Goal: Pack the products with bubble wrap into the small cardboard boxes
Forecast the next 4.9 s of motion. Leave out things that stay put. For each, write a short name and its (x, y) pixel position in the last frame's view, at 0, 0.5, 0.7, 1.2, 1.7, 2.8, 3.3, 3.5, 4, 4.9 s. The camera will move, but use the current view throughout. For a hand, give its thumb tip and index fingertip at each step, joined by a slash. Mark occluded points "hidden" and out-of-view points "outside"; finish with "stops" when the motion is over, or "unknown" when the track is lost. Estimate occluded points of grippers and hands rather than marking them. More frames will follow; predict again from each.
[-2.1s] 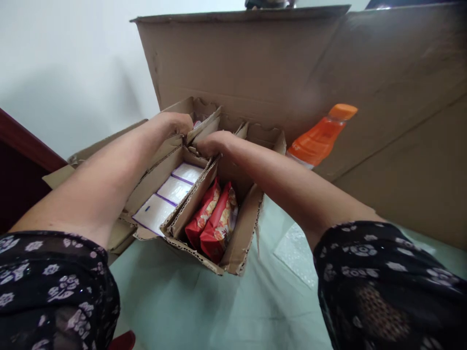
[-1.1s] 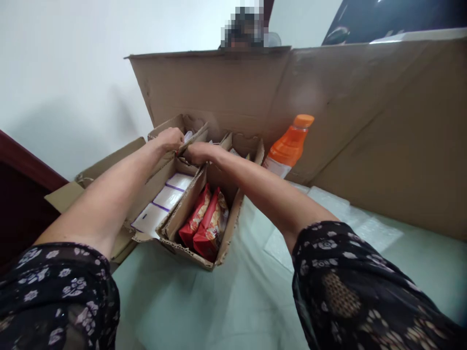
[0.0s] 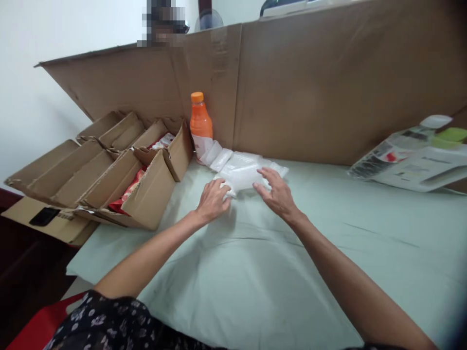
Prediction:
small cardboard box with red snack packs: (131, 193) (131, 193) (131, 193) (131, 193) (157, 223) (255, 218) (251, 215) (245, 212) (240, 211) (242, 215)
short bubble wrap strip: (266, 172) (252, 149) (266, 172) (242, 177) (242, 177) (265, 171) (304, 171) (330, 239) (335, 244) (330, 243)
long bubble wrap strip: (239, 175) (241, 163) stops
left hand: (225, 196)/(228, 189) (215, 212)/(219, 206) (210, 210)/(216, 205) (130, 236)/(109, 219) (140, 256)/(127, 243) (205, 240)/(201, 229) (205, 240)/(202, 229) (205, 239)/(200, 225) (208, 237)/(203, 223) (205, 257)/(197, 234)
right hand: (254, 182)/(254, 168) (259, 163)/(255, 155) (249, 172)/(249, 162) (169, 183)/(152, 164) (134, 270)/(141, 263) (256, 176)/(258, 170) (309, 182)/(301, 191) (356, 235)/(349, 248) (266, 245)/(268, 235) (319, 256)/(315, 232)

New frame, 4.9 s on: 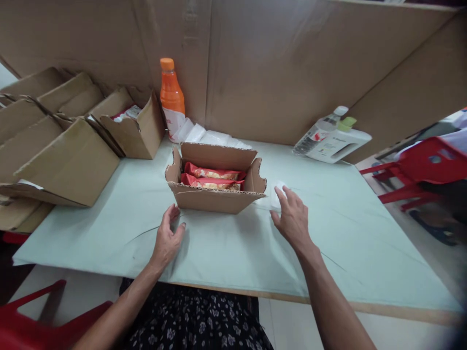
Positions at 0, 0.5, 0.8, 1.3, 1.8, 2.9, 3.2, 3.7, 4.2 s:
small cardboard box with red snack packs: (216, 183) (215, 182) (217, 173) (217, 163) stops
short bubble wrap strip: (278, 194) (247, 244) (247, 244) (237, 224) (205, 243) (206, 224) (206, 236) (206, 246) (210, 248)
left hand: (184, 221)/(176, 204) (186, 211)/(178, 193) (190, 196)/(185, 181) (199, 223)/(186, 199) (199, 258)/(186, 233) (187, 256)/(192, 237) (192, 247)/(199, 238) (194, 251)/(202, 235) (196, 249)/(208, 229)
right hand: (271, 207)/(270, 191) (271, 215)/(266, 215) (239, 202)/(237, 203) (247, 205)/(247, 206) (231, 227)/(227, 222) (211, 252)/(202, 246) (216, 249)/(209, 243) (214, 253)/(208, 246) (214, 252)/(212, 245)

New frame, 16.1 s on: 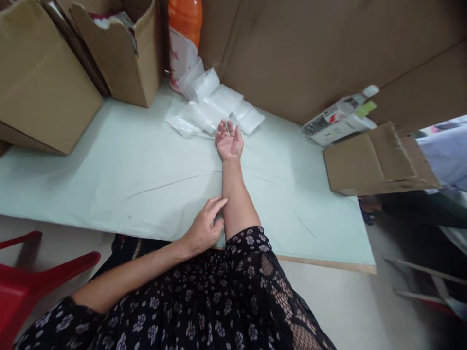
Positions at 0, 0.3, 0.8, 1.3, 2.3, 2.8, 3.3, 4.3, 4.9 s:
small cardboard box with white and maroon snack packs: (120, 49) (120, 49) (120, 49) (120, 49) (120, 49) (120, 49) (124, 39) hidden (114, 145)
long bubble wrap strip: (226, 100) (226, 100) (226, 100) (226, 100) (226, 100) (226, 100) (226, 100) (247, 101) (250, 144)
left hand: (219, 223)/(230, 204) (215, 235)/(227, 235) (221, 232)/(235, 222) (225, 230)/(237, 224) (224, 233)/(239, 225) (179, 166)/(185, 148) (139, 41)/(137, 41) unknown
right hand: (236, 125)/(230, 122) (242, 131)/(238, 121) (243, 132)/(240, 122) (244, 132)/(240, 121) (246, 132)/(240, 121) (244, 128)/(237, 122) (242, 122)/(233, 122) (261, 105)/(260, 102) (234, 162)/(225, 158)

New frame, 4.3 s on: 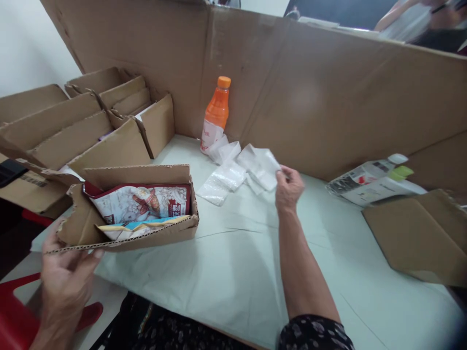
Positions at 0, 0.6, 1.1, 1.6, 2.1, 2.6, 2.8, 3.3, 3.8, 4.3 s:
small cardboard box with white and maroon snack packs: hidden (150, 204) (167, 203) (228, 194) (248, 190) (246, 190) (250, 187) (253, 178) stops
long bubble wrap strip: (263, 167) (268, 210) (284, 229) (284, 229) (289, 234) (290, 276) (290, 276) (281, 258) (269, 272) (260, 272)
right hand: (276, 173)/(274, 170) (253, 226)/(244, 220) (220, 186)/(215, 183) (265, 213)/(248, 211) (290, 254)/(284, 238) (282, 254)/(280, 235) (266, 221)/(266, 206) (308, 311)/(283, 287) (270, 321)/(252, 310) (263, 346)/(262, 317)

